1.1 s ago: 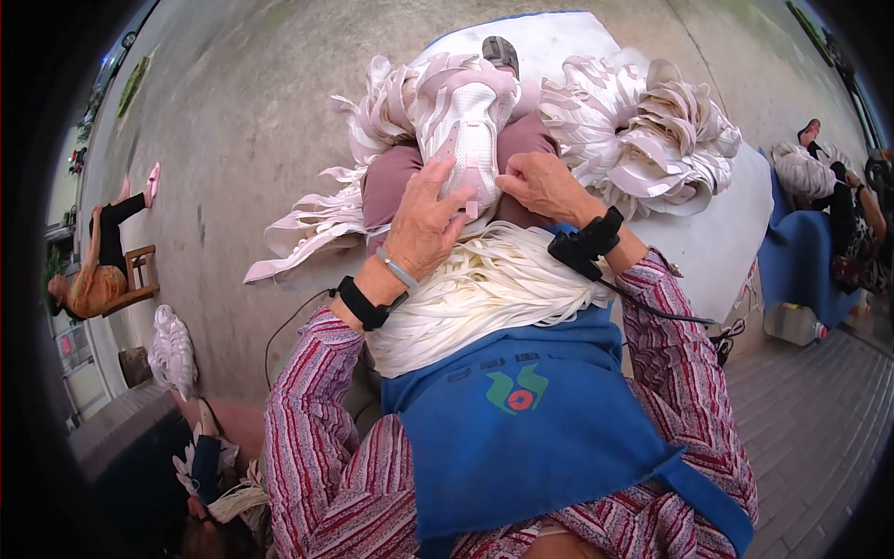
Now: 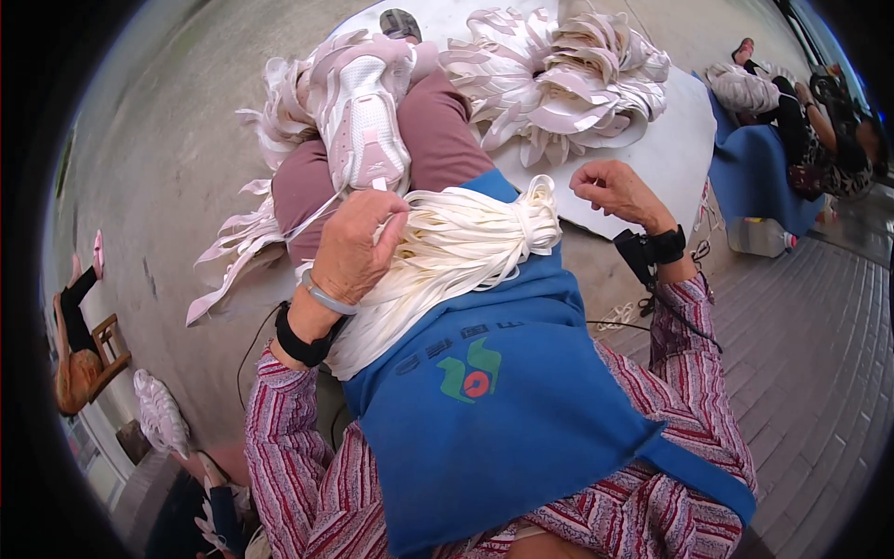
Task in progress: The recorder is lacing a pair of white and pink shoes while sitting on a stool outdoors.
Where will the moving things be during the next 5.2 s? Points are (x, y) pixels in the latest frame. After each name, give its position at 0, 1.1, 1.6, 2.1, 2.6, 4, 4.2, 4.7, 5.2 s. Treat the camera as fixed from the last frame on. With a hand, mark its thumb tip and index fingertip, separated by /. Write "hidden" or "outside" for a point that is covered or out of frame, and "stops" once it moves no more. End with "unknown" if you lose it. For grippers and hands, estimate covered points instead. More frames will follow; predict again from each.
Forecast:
white shoelace: hidden hidden (556, 191) (689, 189) (453, 75) (319, 152) (322, 154) (357, 134) (352, 123)
left hand: (399, 216)/(402, 204) (511, 259)/(516, 197) (512, 256)/(517, 198) (525, 258)/(531, 197) (478, 161)/(456, 89) (222, 217)/(226, 224) (215, 196)/(203, 188) (321, 153)/(318, 155) (282, 127)/(295, 124)
right hand: (577, 187)/(580, 192) (554, 205)/(545, 198) (561, 192)/(556, 188) (769, 170)/(766, 165) (488, 10)/(450, 13) (418, 116)/(411, 134) (423, 122)/(412, 132) (441, 164)/(428, 155) (432, 109)/(427, 104)

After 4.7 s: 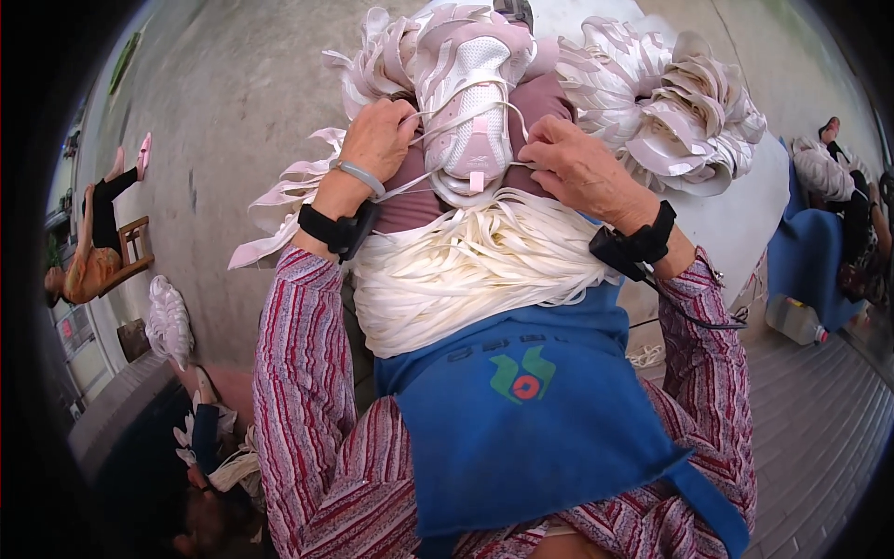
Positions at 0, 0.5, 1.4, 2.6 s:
white shoelace: (461, 112) (463, 101) (450, 137) (482, 95)
left hand: (416, 119)/(411, 119) (386, 83)/(399, 84) (459, 170)/(425, 126) (468, 106)/(461, 90)
right hand: (541, 169)/(531, 156) (549, 113)/(544, 106) (497, 123)/(497, 119) (508, 95)/(512, 93)

